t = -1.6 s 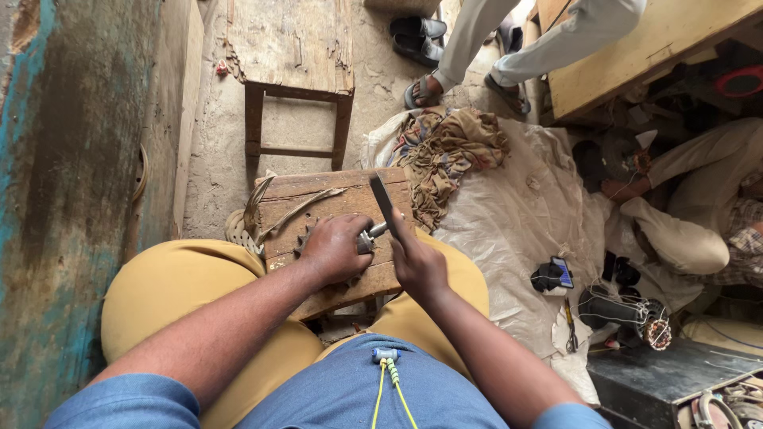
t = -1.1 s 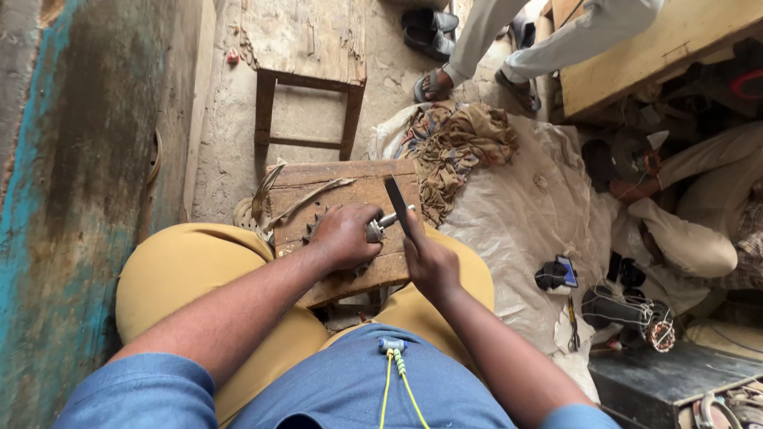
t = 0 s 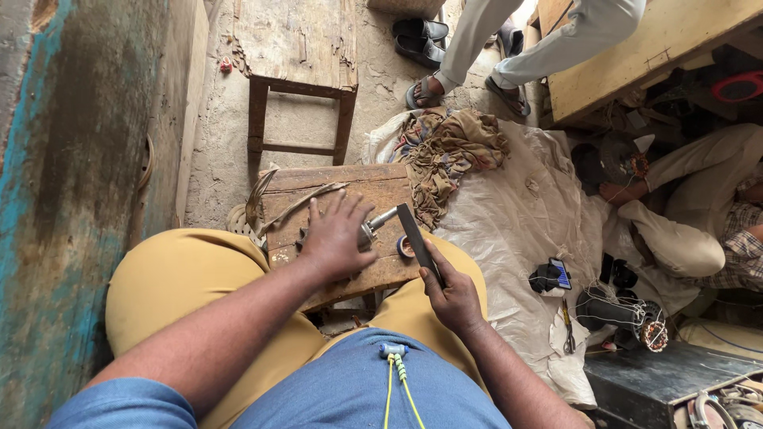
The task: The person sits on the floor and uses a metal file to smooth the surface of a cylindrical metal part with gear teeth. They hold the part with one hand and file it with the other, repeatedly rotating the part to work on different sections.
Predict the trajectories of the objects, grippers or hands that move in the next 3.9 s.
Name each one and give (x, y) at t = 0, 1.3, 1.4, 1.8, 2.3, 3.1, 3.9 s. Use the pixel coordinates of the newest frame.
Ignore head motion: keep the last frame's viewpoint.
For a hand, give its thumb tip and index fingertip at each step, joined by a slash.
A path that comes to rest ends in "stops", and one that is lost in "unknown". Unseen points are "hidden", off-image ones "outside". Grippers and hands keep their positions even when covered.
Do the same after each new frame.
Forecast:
flat metal file: (421, 247) (428, 251) (432, 257) (412, 241) (392, 174) (412, 213) (397, 206)
left hand: (373, 255)/(369, 203) (371, 242)/(372, 207) (372, 245)/(370, 204) (370, 249)/(351, 198) (367, 249)/(358, 206) stops
right hand: (422, 272)/(428, 239) (430, 276)/(436, 248) (433, 278)/(439, 249) (421, 267)/(422, 234) (395, 202)/(402, 169) (419, 244)/(424, 211) (402, 226)/(404, 193)

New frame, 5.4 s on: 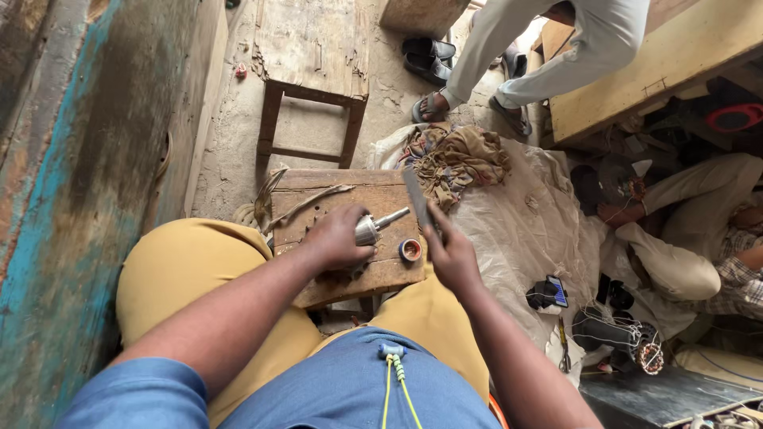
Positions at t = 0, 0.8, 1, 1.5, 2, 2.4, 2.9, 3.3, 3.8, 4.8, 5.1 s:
flat metal file: (421, 210) (395, 233) (395, 234) (393, 232) (385, 223) (399, 245) (400, 248) (411, 265) (434, 285) (403, 253) (389, 205)
right hand: (425, 233)/(431, 206) (402, 253)/(402, 222) (400, 256)/(400, 224) (399, 254)/(401, 223) (392, 248)/(394, 218) (402, 263)/(403, 236) (404, 268)/(406, 238) (417, 287)/(418, 257) (441, 320)/(443, 289) (410, 282)/(413, 251) (397, 237)/(401, 208)

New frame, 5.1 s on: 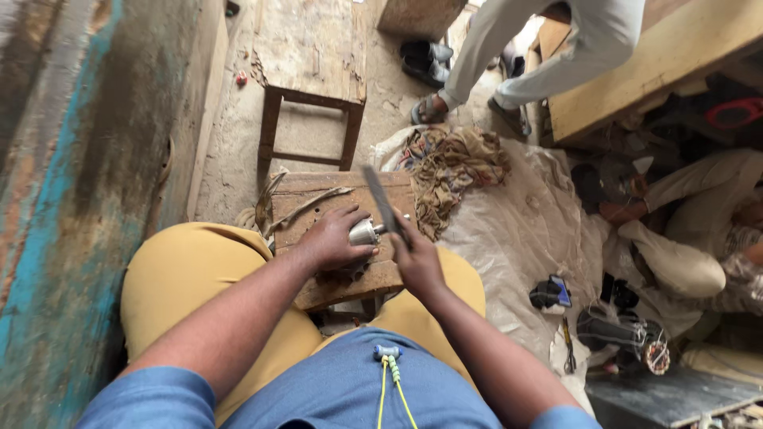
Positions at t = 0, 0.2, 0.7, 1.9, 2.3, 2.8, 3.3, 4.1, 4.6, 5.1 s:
flat metal file: (384, 207) (416, 251) (413, 270) (378, 223) (377, 226) (388, 241) (395, 257) (381, 201) (385, 212) (384, 224)
left hand: (375, 254)/(363, 213) (361, 218)/(349, 198) (361, 256)/(341, 213) (360, 263)/(348, 219) (367, 259)/(348, 221) (368, 255)/(350, 216) (364, 263)/(352, 219) (386, 248)/(365, 219) (386, 253)/(364, 218) (381, 260)/(362, 225)
right hand: (392, 238)/(396, 211) (426, 287)/(428, 261) (425, 304)/(426, 275) (386, 255)/(389, 220) (388, 266)/(391, 230) (399, 279)/(399, 241) (405, 295)/(405, 260) (393, 242)/(393, 207) (394, 250)/(396, 215) (398, 265)/(397, 229)

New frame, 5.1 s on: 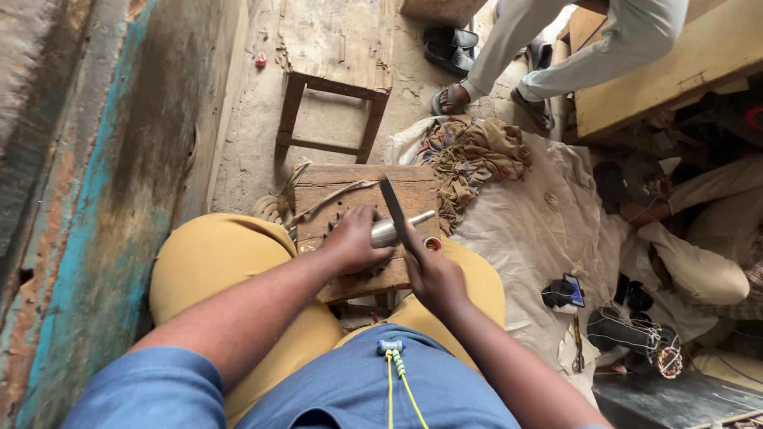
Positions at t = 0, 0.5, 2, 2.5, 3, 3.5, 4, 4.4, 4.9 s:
flat metal file: (398, 218) (412, 231) (400, 195) (421, 250) (396, 202) (393, 221) (426, 250) (416, 258) (406, 194)
cylindrical metal rotor with shaft: (383, 232) (382, 209) (390, 224) (385, 220) (381, 228) stops
left hand: (392, 253)/(375, 216) (389, 231)/(371, 193) (392, 248)/(384, 198) (394, 241)/(379, 206) (380, 251)/(372, 203) (381, 247)/(362, 203) (387, 246)/(367, 208) stops
right hand: (410, 260)/(411, 224) (419, 264)/(419, 227) (404, 225)/(408, 191) (428, 286)/(431, 250) (401, 239)/(407, 203) (403, 257)/(407, 222) (437, 282)/(440, 252) (429, 295)/(429, 262) (410, 221)/(414, 193)

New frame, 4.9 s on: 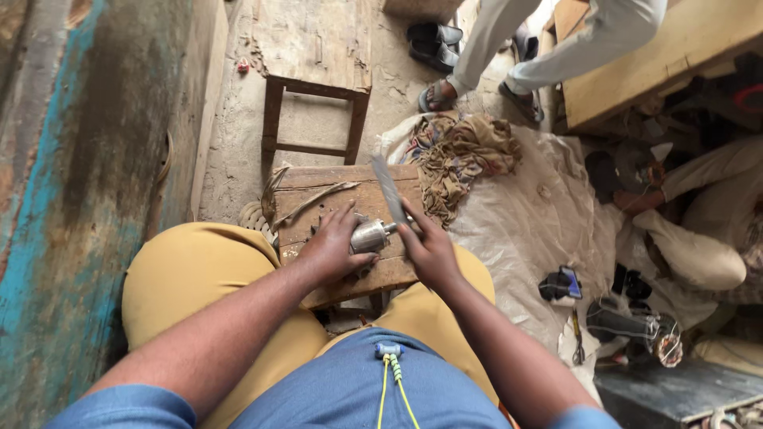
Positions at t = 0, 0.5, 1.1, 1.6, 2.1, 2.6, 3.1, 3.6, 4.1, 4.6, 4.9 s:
flat metal file: (392, 200) (408, 263) (398, 208) (409, 265) (408, 263) (420, 267) (423, 269) (423, 270) (421, 271) (422, 270) (411, 270)
left hand: (373, 258)/(358, 214) (375, 258)/(358, 217) (370, 254)/(351, 209) (372, 263)/(355, 205) (364, 263)/(364, 212) (361, 258)/(355, 216) (359, 259)/(356, 214) (362, 254)/(355, 212) (366, 252)/(356, 213) (366, 257)/(351, 215) (360, 260)/(335, 209)
right hand: (398, 227)/(400, 199) (424, 299)/(423, 266) (403, 233)/(404, 206) (424, 298)/(422, 266) (422, 298)/(422, 266) (431, 304)/(434, 272) (433, 306)/(437, 274) (435, 309)/(438, 277) (433, 310)/(436, 277) (431, 307)/(434, 275) (423, 309)/(425, 275)

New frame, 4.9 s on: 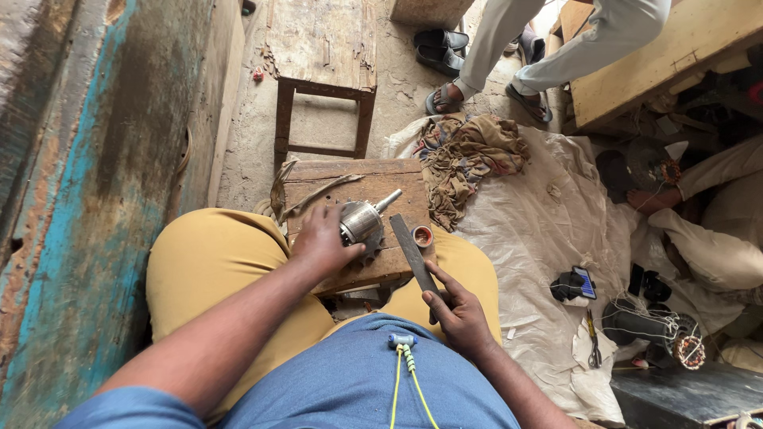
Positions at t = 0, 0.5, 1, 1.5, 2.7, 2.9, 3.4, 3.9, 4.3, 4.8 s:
flat metal file: (415, 260) (392, 248) (387, 250) (374, 230) (358, 219) (368, 191) (355, 213) (366, 183) (354, 211) (362, 187)
right hand: (427, 297)/(429, 265) (409, 286)/(408, 253) (406, 284)/(400, 257) (384, 258)/(379, 228) (370, 240)/(365, 211) (379, 234)/(379, 206) (369, 237)/(364, 208) (378, 230)/(378, 208) (370, 235)/(363, 208) (375, 226)/(374, 203)

